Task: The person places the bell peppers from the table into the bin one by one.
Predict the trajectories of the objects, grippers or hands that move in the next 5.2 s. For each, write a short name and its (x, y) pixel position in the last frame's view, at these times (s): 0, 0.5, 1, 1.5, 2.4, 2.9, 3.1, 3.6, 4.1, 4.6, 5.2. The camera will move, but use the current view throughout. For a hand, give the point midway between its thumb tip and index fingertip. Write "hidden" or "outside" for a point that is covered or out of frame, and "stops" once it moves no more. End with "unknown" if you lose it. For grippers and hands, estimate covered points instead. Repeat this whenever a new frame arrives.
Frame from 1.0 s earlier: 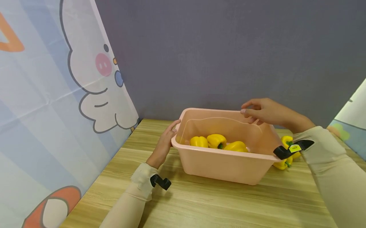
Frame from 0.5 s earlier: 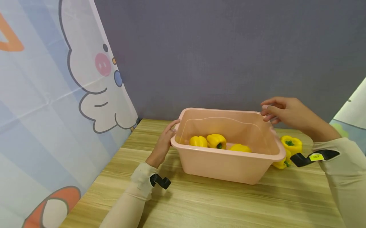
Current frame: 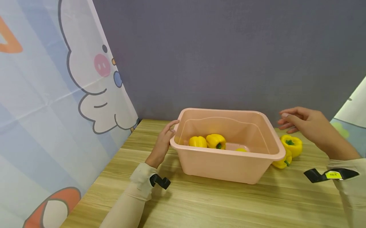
right hand: (286, 115) (291, 127) (296, 133) (299, 140) (301, 145) (298, 147) (297, 148) (288, 153) (284, 154) stops

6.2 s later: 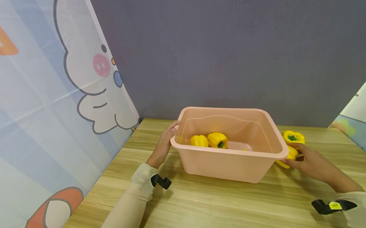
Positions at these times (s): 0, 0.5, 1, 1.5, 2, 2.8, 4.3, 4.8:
yellow bell pepper: (289, 156) (290, 155) (294, 153) (296, 151) (297, 150) (299, 144) (301, 135) (303, 133)
right hand: (292, 155) (296, 153) (301, 148) (304, 147) (306, 145) (311, 139) (317, 132) (320, 129)

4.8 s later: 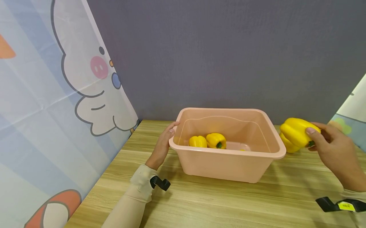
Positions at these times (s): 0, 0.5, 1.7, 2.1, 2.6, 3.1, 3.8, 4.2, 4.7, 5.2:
yellow bell pepper: (300, 132) (300, 130) (294, 130) (289, 129) (284, 127) (279, 125) (274, 124) (273, 123) (268, 119) (256, 118)
right hand: (316, 129) (319, 126) (310, 124) (303, 124) (299, 122) (292, 120) (286, 119) (286, 117) (279, 113) (264, 112)

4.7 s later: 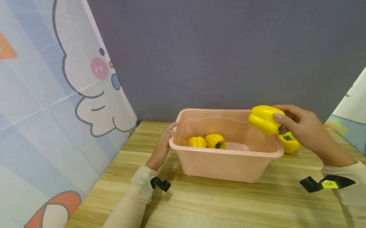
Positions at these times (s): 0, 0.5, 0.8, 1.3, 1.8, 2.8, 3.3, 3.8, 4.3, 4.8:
yellow bell pepper: (266, 120) (254, 119) (248, 120) (245, 123) (245, 126) (243, 145) stops
right hand: (277, 114) (262, 112) (253, 114) (247, 118) (247, 121) (272, 110) (281, 121) (289, 126) (292, 128) (295, 129)

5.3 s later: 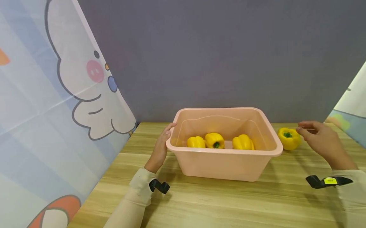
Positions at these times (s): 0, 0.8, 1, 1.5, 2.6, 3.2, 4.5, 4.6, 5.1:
yellow bell pepper: (289, 139) (289, 139) (289, 139) (289, 139) (289, 138) (289, 138) (288, 129) (287, 127) (287, 117)
right hand: (303, 128) (295, 130) (293, 131) (291, 134) (293, 139) (293, 139) (296, 128) (296, 126) (297, 116)

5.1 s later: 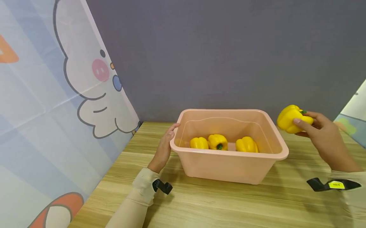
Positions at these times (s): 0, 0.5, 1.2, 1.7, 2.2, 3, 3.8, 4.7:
yellow bell pepper: (294, 120) (292, 116) (284, 111) (272, 112) (260, 115) (257, 116) (247, 123) (226, 146)
right hand: (303, 118) (302, 115) (293, 109) (281, 109) (268, 112) (263, 110) (250, 120) (238, 128)

